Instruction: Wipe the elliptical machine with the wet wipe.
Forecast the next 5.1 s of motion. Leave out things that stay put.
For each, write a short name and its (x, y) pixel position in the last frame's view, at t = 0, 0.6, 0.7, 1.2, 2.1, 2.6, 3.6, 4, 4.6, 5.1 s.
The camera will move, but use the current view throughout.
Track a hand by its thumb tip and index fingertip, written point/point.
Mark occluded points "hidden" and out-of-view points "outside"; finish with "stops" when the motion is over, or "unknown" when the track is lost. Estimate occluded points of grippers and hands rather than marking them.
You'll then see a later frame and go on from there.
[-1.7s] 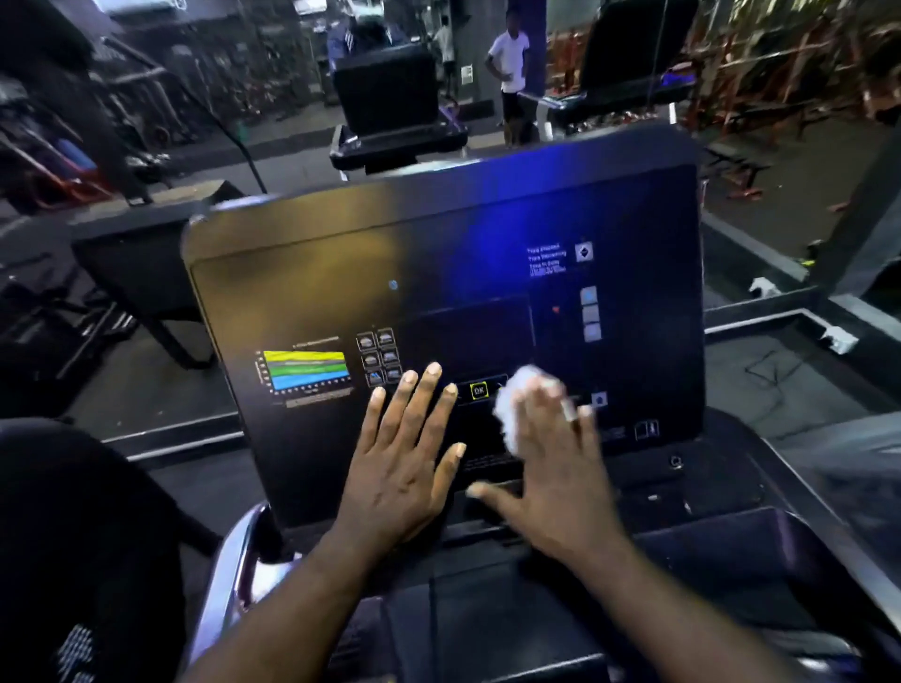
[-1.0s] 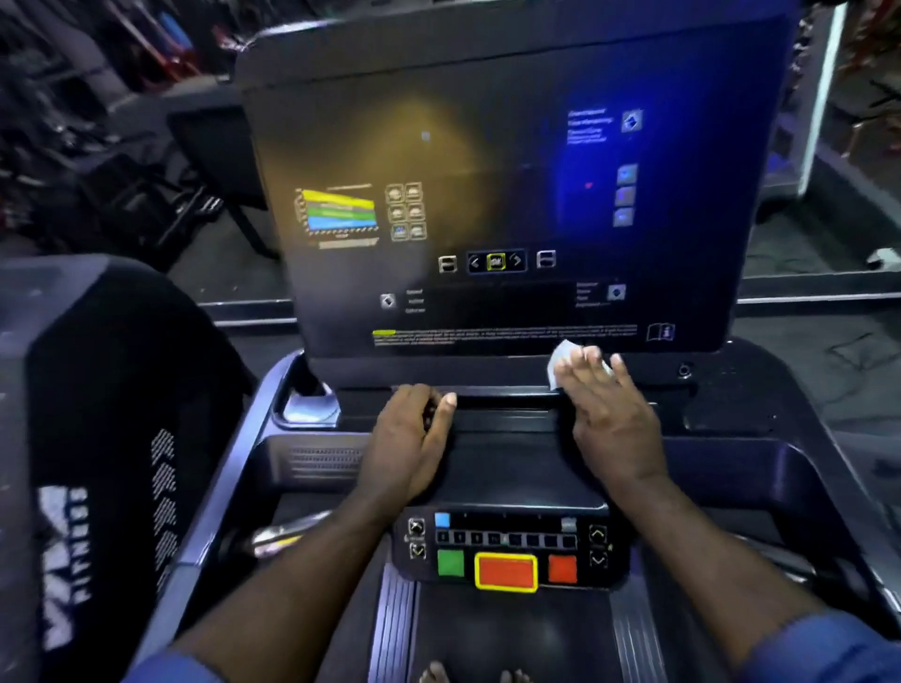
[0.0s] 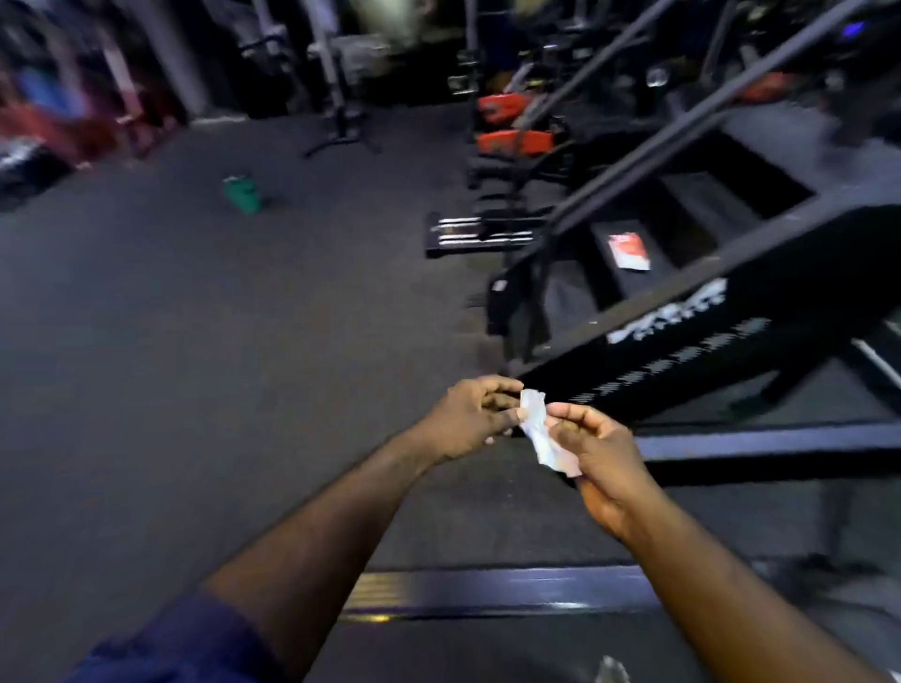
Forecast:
white wet wipe: (545, 434) (155, 485) (103, 501) outside (202, 243) (274, 176) (420, 79) (474, 54) (552, 10) outside
left hand: (509, 419)/(509, 394) (125, 499)/(105, 506) (78, 515)/(60, 526) outside (126, 223)/(133, 234) (231, 144)/(236, 154) (394, 56)/(398, 65) (458, 27)/(461, 36) outside outside
right hand: (533, 431)/(532, 416) (147, 484)/(153, 482) (108, 496)/(117, 492) outside (194, 239)/(203, 239) (274, 169)/(277, 169) (419, 73)/(423, 73) (473, 48)/(479, 47) (551, 5)/(556, 2) outside

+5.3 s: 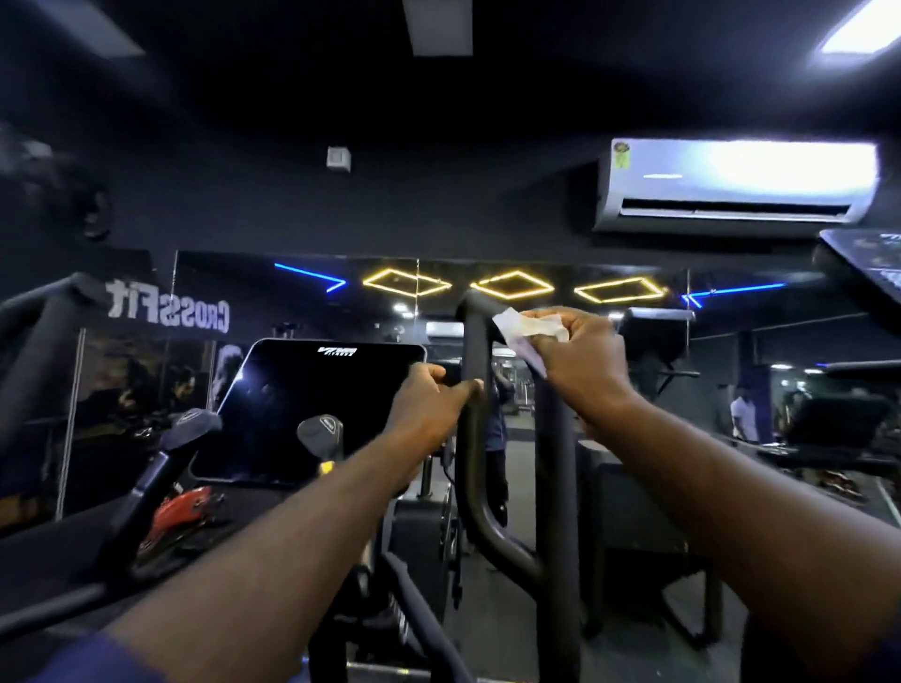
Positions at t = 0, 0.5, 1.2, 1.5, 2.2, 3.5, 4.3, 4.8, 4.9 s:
white wet wipe: (527, 335) (449, 310) (457, 288) (450, 309) (461, 291) (552, 333) (515, 303) (506, 322) (522, 349)
left hand: (482, 379)/(452, 375) (499, 357)/(498, 353) (503, 357)/(493, 355) (496, 359)/(497, 351) (498, 360)/(490, 355) (498, 362)/(492, 354) (479, 328)/(495, 364) (469, 328)/(490, 362) (470, 328)/(490, 358)
right hand: (530, 335)/(523, 319) (455, 294)/(448, 308) (474, 303)/(452, 294) (449, 309)/(448, 319) (475, 309)/(458, 278) (556, 344)/(537, 354) (525, 336)/(508, 335) (524, 317)/(502, 305) (545, 358)/(519, 338)

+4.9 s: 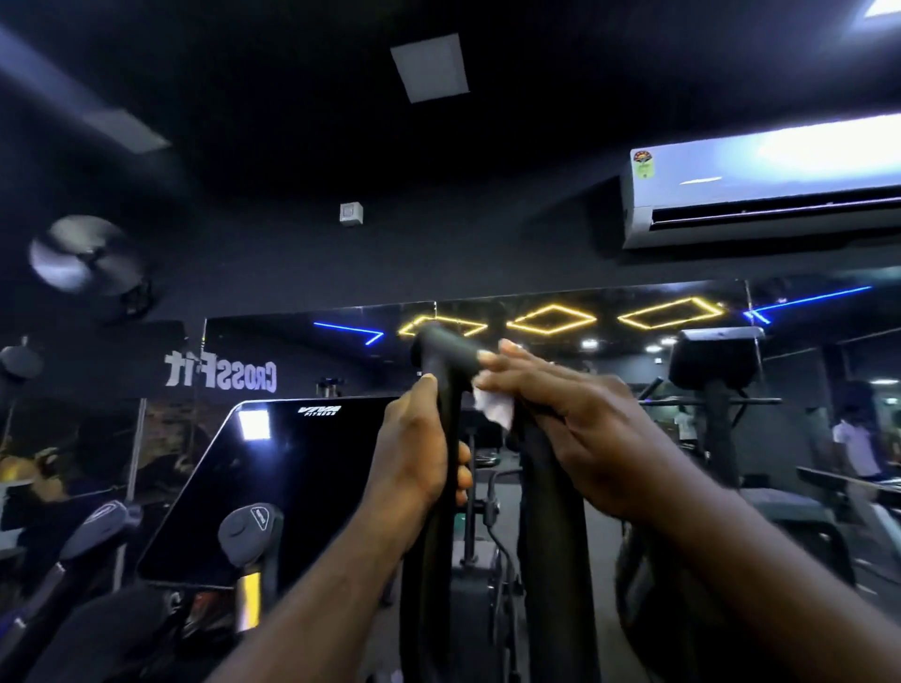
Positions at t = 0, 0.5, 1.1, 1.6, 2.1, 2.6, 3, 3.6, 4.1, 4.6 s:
white wet wipe: (493, 403) (461, 378) (517, 488) (478, 603) (513, 596) (597, 430) (575, 449) (528, 361) (550, 555) outside
left hand: (429, 376)/(465, 416) (424, 365)/(469, 406) (415, 365)/(449, 422) (445, 375)/(442, 421) (461, 411)/(430, 430) (474, 413)/(444, 443) (469, 417)/(445, 455) (470, 399)/(438, 460) (469, 412)/(447, 462) (461, 501)/(430, 500)
right hand: (529, 414)/(486, 387) (499, 410)/(465, 352) (572, 577)/(497, 506) (500, 607)/(496, 591) (571, 644)/(531, 606) (608, 441)/(599, 401) (570, 470)/(573, 420) (539, 432)/(522, 390) (562, 642)/(548, 576) outside

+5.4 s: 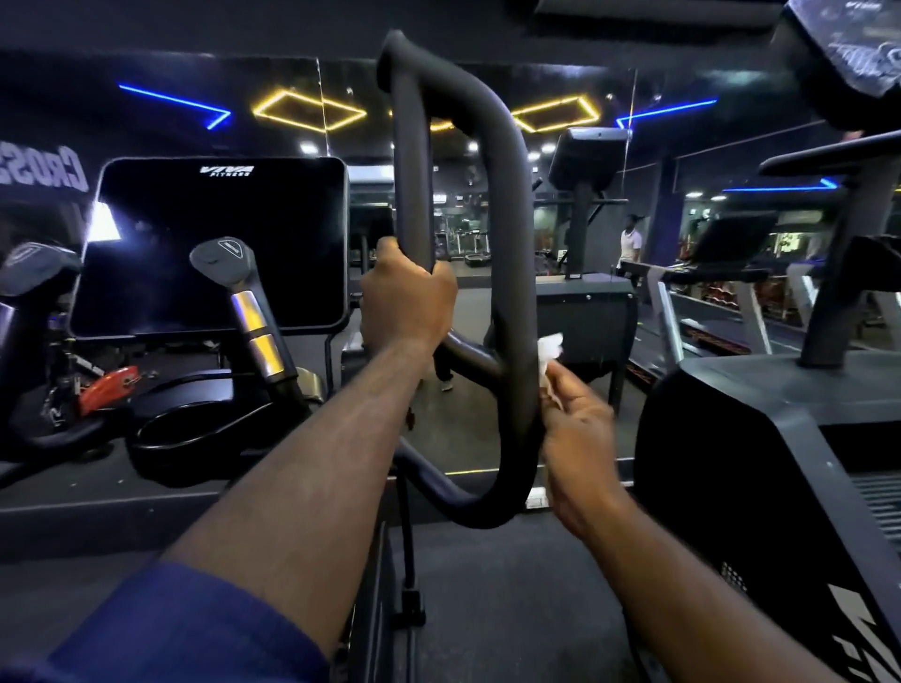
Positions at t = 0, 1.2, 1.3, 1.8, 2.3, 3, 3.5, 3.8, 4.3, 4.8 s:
white wet wipe: (549, 359) (546, 353) (521, 322) (420, 228) (375, 197) (396, 121) (435, 135) (383, 148) (384, 151) (376, 87)
left hand: (435, 262)/(416, 258) (443, 268)/(422, 302) (448, 261)/(420, 308) (357, 300)/(313, 317) (340, 274)/(320, 274) (336, 265)/(306, 282) (339, 261)/(314, 275) (333, 262)/(315, 275) (332, 268)/(309, 284) (335, 277)/(304, 289)
right hand: (538, 392)/(528, 360) (590, 347)/(575, 327) (574, 313)/(554, 303) (439, 247)/(417, 220) (397, 202)/(376, 176) (428, 168)/(393, 107) (430, 151)/(406, 141) (409, 134)/(397, 141) (398, 190)/(377, 115) (367, 193)/(378, 106)

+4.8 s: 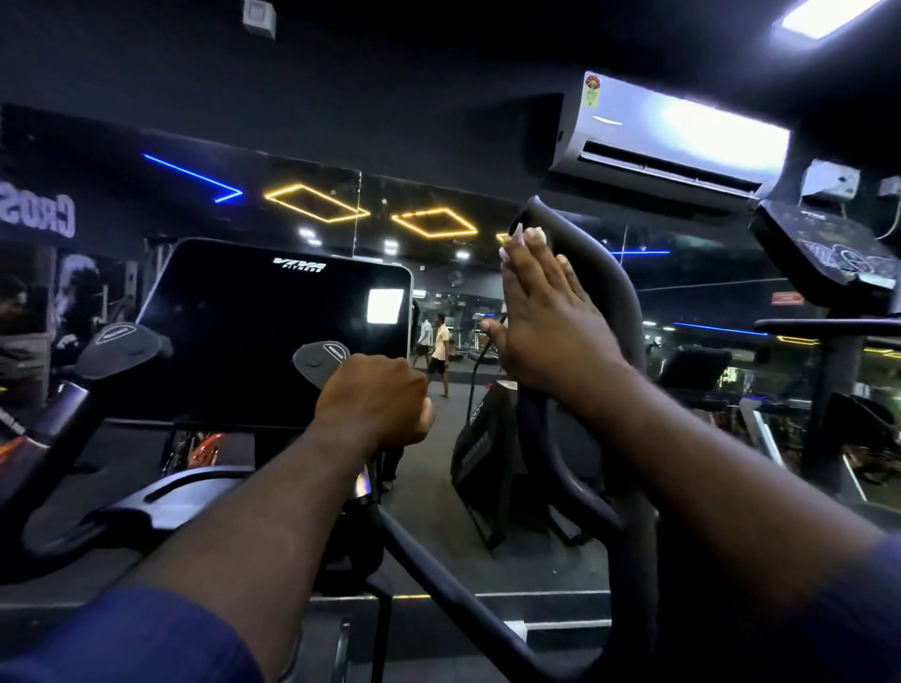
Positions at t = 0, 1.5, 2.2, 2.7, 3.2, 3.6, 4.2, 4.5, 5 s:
white wet wipe: (518, 238) (568, 280) (535, 401) (529, 373) (532, 477) (558, 469) (570, 475) (573, 489) (529, 438)
left hand: (428, 393)/(392, 401) (442, 395)/(391, 406) (446, 423)/(395, 431) (440, 441)/(395, 447) (440, 449)/(387, 455) stops
right hand: (489, 323)/(512, 252) (558, 291)/(532, 289) (532, 446)/(538, 378) (523, 457)/(522, 383) (531, 557)/(574, 459) (556, 536)/(574, 478) (557, 518)/(591, 478) (595, 530)/(590, 477) (566, 508)/(537, 444)

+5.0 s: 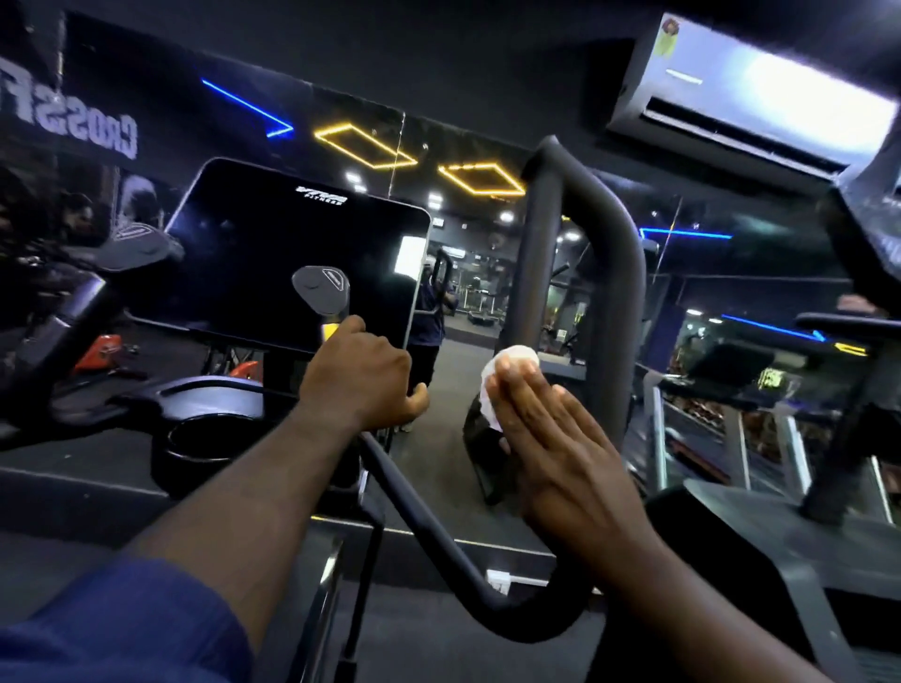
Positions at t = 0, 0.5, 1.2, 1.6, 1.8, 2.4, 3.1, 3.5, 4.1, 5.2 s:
white wet wipe: (504, 380) (492, 304) (516, 202) (523, 171) (525, 232) (549, 521) (599, 551) (563, 525) (574, 570) hidden
left hand: (424, 384)/(376, 387) (438, 380)/(409, 369) (437, 351)/(434, 311) (446, 346)/(436, 312) (457, 297)/(439, 299) (585, 348)/(530, 353) (545, 409)/(526, 407) (543, 408)/(520, 407) (536, 400)/(517, 404) (490, 555)/(533, 569)
right hand: (530, 451)/(509, 385) (499, 350)/(496, 336) (533, 216)/(532, 224) (540, 190)/(544, 155) (547, 249)/(539, 232) (565, 536)/(552, 511) (595, 550)/(606, 510) (548, 515)/(551, 480) (531, 566)/(538, 572) (430, 531)/(405, 534)

